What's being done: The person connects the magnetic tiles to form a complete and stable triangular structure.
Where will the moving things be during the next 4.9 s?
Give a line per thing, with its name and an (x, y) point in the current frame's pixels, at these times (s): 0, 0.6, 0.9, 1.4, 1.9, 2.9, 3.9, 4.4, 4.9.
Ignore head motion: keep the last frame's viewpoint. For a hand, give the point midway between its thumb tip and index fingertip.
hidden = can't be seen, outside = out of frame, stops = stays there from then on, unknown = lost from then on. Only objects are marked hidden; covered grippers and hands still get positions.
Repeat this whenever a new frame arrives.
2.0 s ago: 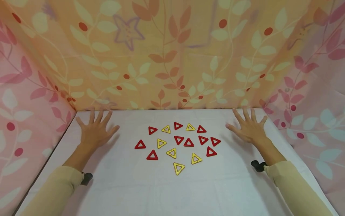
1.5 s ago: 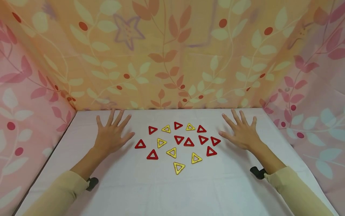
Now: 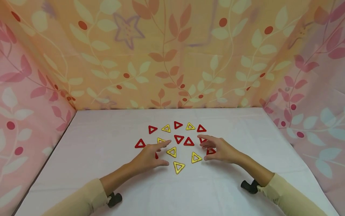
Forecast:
yellow triangular magnetic tile: (178, 167) (178, 167) (178, 167) (179, 167) (180, 167) (183, 165) (186, 164) stops
left hand: (170, 154) (177, 163) (179, 166) (181, 167) (182, 166) (185, 164) (186, 161) (186, 159) (186, 158)
right hand: (200, 149) (196, 154) (195, 155) (194, 155) (193, 156) (192, 160) (192, 161) (194, 164) (193, 163)

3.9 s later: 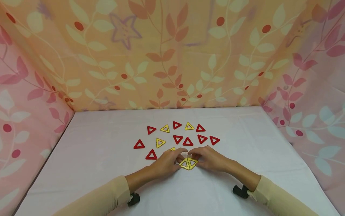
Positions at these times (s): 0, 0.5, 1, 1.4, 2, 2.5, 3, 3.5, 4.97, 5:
yellow triangular magnetic tile with red back: (172, 149) (172, 149) (172, 149) (172, 149) (172, 149) (172, 149) (171, 154) (174, 157) (179, 160) (179, 160)
left hand: (185, 161) (185, 159) (185, 158) (185, 157) (179, 151) (171, 144) (173, 147) (175, 150) (179, 153) (179, 153)

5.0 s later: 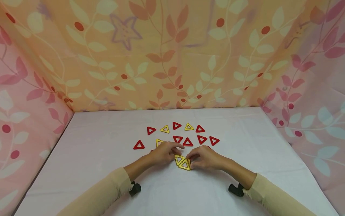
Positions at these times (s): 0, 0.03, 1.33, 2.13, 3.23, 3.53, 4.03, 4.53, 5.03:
yellow triangular magnetic tile with red back: (180, 160) (180, 160) (181, 159) (182, 160) (184, 161) (184, 162) (183, 162) (185, 160) (188, 157)
left hand: (179, 154) (179, 154) (181, 152) (184, 157) (185, 159) (185, 160) (181, 162) (182, 157) (184, 156)

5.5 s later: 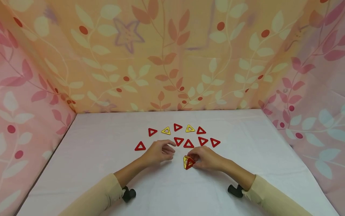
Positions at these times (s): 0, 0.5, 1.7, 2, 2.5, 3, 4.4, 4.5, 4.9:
red triangular magnetic tile with yellow back: (152, 157) (153, 157) (165, 160) (168, 161) (173, 163) (176, 163) (181, 163) stops
left hand: (174, 153) (153, 155) (163, 157) (167, 158) (172, 159) (175, 160) (178, 159) (178, 159) (181, 157)

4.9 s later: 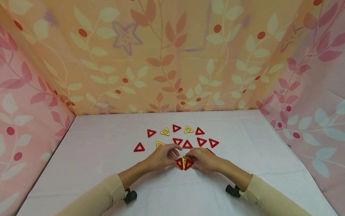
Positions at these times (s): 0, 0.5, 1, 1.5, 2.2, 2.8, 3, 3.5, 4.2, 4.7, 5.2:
yellow triangular magnetic tile: (187, 163) (186, 163) (186, 164) hidden hidden hidden hidden hidden (182, 185) stops
yellow triangular magnetic tile with red back: (189, 164) (188, 164) (188, 164) (188, 164) (188, 164) (188, 164) (187, 166) (184, 177) (183, 186) stops
yellow triangular magnetic tile with red back: (188, 158) (188, 159) (187, 159) hidden hidden hidden hidden hidden (184, 180) stops
red triangular magnetic tile with yellow back: (180, 164) (182, 164) (183, 164) (183, 165) (183, 165) (183, 162) (183, 163) (180, 173) (178, 181) stops
left hand: (180, 158) (183, 157) (185, 157) (187, 157) (187, 156) (184, 161) (183, 164) (181, 174) (179, 182) (173, 172) (156, 146)
right hand: (187, 163) (188, 163) (187, 163) (187, 163) (187, 163) (187, 164) (187, 165) (185, 174) (184, 184) (190, 172) (207, 152)

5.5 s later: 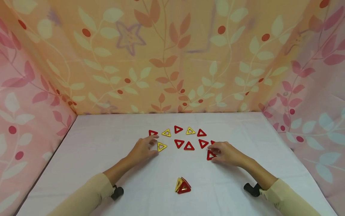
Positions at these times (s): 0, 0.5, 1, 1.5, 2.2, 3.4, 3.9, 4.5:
yellow triangular magnetic tile: (161, 146) (162, 148) (166, 153) (170, 156) (174, 160) (178, 162) stops
red triangular magnetic tile: (211, 155) (210, 156) (207, 157) (202, 158) (196, 160) (189, 161) stops
left hand: (158, 146) (160, 146) (165, 151) (169, 155) (174, 159) (178, 160) (178, 160) (178, 157)
right hand: (209, 156) (208, 156) (205, 158) (200, 159) (193, 161) (185, 162) stops

